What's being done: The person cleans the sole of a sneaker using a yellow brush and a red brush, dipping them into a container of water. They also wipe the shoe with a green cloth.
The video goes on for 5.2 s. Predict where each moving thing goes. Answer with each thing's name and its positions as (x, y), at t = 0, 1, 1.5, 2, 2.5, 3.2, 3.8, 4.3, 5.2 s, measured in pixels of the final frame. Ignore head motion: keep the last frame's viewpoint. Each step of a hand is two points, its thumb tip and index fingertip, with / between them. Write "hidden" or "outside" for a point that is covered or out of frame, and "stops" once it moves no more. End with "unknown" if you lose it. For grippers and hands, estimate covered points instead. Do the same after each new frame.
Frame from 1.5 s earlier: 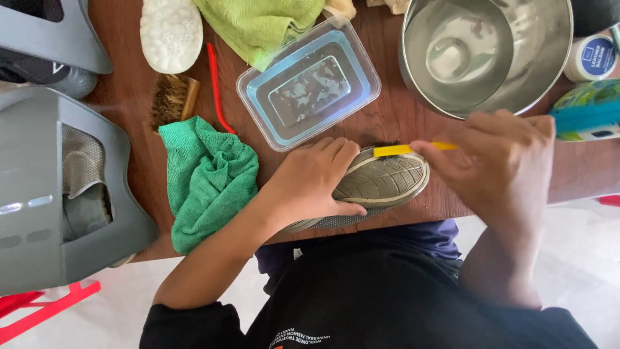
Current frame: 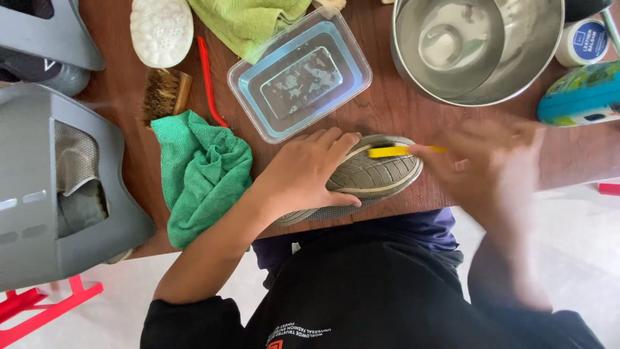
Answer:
yellow brush: (418, 149) (423, 151) (437, 150) (452, 145) (437, 145) (441, 152) (422, 168) (437, 168) (415, 193)
left hand: (358, 204)/(355, 140) (361, 202)/(360, 136) (383, 204)/(374, 133) (391, 186)/(375, 140) (396, 183)/(373, 137) (394, 188)/(374, 136) (399, 187)/(373, 133) (393, 193)/(369, 134) (396, 191)/(367, 133)
right hand: (410, 146)/(435, 148) (419, 150)/(435, 154) (430, 145)/(446, 152) (444, 144)/(460, 148) (426, 141)/(437, 147) (427, 151)/(446, 151) (400, 168)/(427, 168) (415, 167)/(440, 166) (395, 195)/(428, 199)

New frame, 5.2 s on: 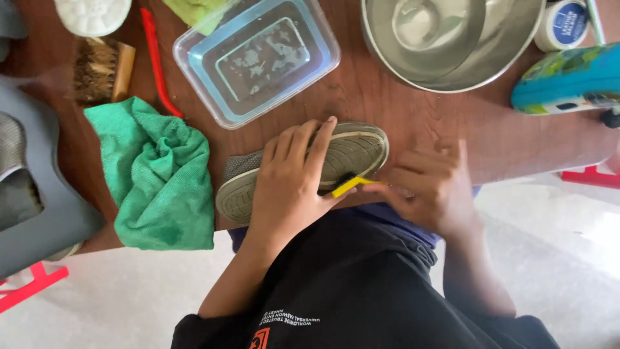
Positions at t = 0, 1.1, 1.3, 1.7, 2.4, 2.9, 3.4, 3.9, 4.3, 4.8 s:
yellow brush: (382, 184) (399, 178) (395, 182) (395, 177) (395, 181) (419, 152) (403, 159) (413, 153) (372, 167) (342, 159)
left hand: (362, 182)/(332, 119) (359, 185)/(334, 115) (359, 182)/(333, 116) (358, 193)/(332, 117) (358, 186)/(334, 117) (360, 184)/(333, 117) (367, 188)/(336, 117) (314, 203)/(296, 147) (317, 201)/(293, 151) (289, 211)/(260, 166)
right hand: (361, 185)/(394, 190) (377, 173)/(407, 181) (374, 175)/(401, 184) (371, 172)/(399, 179) (372, 166)/(406, 183) (412, 128)/(430, 159) (407, 133)/(418, 172) (400, 132)/(406, 170) (337, 160)/(354, 189) (298, 153)/(323, 178)

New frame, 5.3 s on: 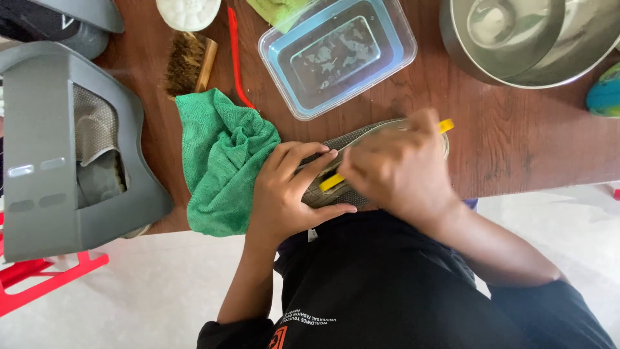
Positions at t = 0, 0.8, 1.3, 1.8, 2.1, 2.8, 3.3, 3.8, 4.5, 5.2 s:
yellow brush: (386, 154) (451, 134) (428, 106) (436, 112) stops
green microfiber cloth: (225, 160) (225, 160) (225, 160) (243, 205) (332, 228) (413, 149) (395, 150) (441, 177) (383, 188) (395, 182)
left hand: (359, 203)/(336, 154) (357, 202)/(333, 155) (263, 182)/(263, 161) (211, 228)/(215, 229) (327, 290)/(333, 261) (380, 188)/(350, 150) (368, 187)/(348, 150) (373, 190)/(344, 154) (358, 258)/(328, 148) (345, 262)/(318, 147)
right hand: (351, 141)/(371, 174) (430, 111)/(443, 152) (415, 125)/(429, 93) (318, 207)/(314, 195) (360, 272)/(350, 236) (415, 169)/(441, 125) (392, 178)/(395, 149) (475, 181)/(480, 156) (337, 194)/(356, 193) (355, 184)/(350, 160)

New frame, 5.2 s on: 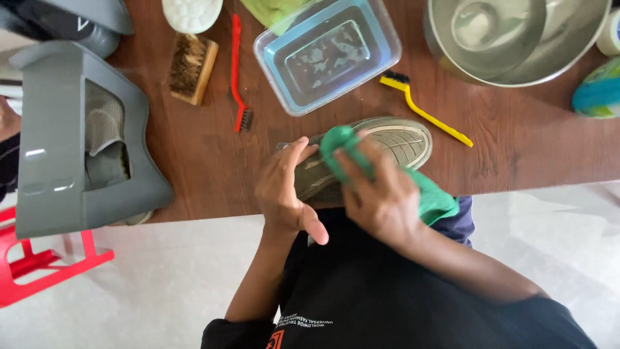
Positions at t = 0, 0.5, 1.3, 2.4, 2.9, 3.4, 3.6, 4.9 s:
grey mesh sneaker: (356, 159) (340, 160) (344, 154) (350, 153) (353, 150) (352, 146) (349, 147) (359, 149)
green microfiber cloth: (383, 177) (366, 181) (314, 187) (320, 199) (397, 171) (403, 165) (392, 157) (422, 163)
left hand: (328, 247)/(307, 140) (291, 207)/(275, 169) (311, 187)/(264, 139) (297, 190)/(243, 138) (316, 191)/(296, 150) (363, 178)/(345, 120) (361, 178)/(345, 119) (370, 176)/(346, 125)
right hand: (343, 177)/(337, 154) (391, 176)/(400, 143) (299, 197)/(299, 189) (291, 214)/(282, 202) (380, 158)/(388, 149) (384, 154)/(379, 145) (363, 137)/(362, 129) (401, 129)/(407, 116)

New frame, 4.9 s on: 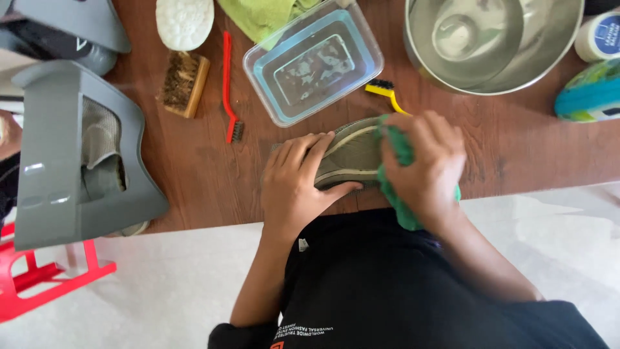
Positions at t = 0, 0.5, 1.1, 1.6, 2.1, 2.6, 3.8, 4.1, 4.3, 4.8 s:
grey mesh sneaker: (345, 157) (346, 157) (349, 157) (342, 163) (343, 157) (332, 155) (321, 164) (321, 164) (321, 164) (335, 157)
green microfiber cloth: (405, 170) (414, 169) (413, 171) (380, 161) (350, 199) (338, 200) (199, 249) (167, 193) (190, 159) (199, 161)
left hand: (357, 183)/(332, 134) (355, 187)/(334, 135) (354, 186)/(334, 134) (362, 188)/(322, 127) (283, 252)/(296, 133) (226, 270)/(269, 142) (224, 254)/(228, 195) (189, 205)/(161, 180) (247, 185)/(229, 159) (314, 194)/(300, 162)
right hand: (385, 137)/(390, 124) (386, 128)/(392, 120) (399, 146)/(407, 139) (374, 144)/(383, 103) (341, 210)/(321, 195) (306, 218)/(285, 209) (238, 232)/(231, 234) (222, 203)/(186, 182) (276, 181)/(255, 183) (425, 131)/(411, 113)

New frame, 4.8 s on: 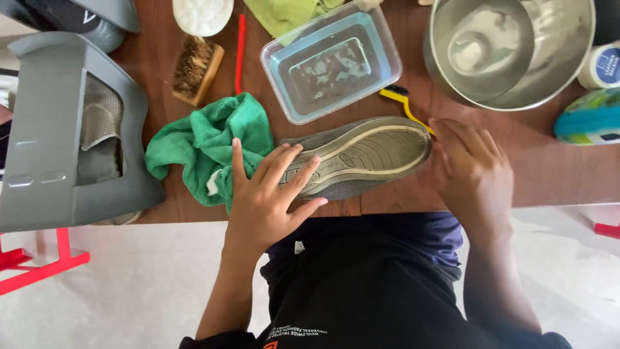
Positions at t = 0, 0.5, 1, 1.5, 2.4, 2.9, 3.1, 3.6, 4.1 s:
grey mesh sneaker: (351, 160) (359, 158) (365, 157) stops
yellow brush: (423, 124) (459, 147) (424, 46) (380, 66) (359, 74) (374, 69) (372, 72) (374, 66) (377, 65)
left hand: (328, 194)/(317, 161) (333, 185)/(337, 164) (343, 134)/(344, 123) (333, 117)/(318, 5) (325, 123)/(308, 16) stops
right hand: (443, 143)/(432, 123) (488, 160)/(475, 149) (446, 55)/(420, 57) (395, 84)/(393, 57) (385, 82)/(360, 68) (397, 80)/(386, 64) (396, 81)/(382, 69) (397, 80)/(386, 60) (401, 79)/(390, 61)

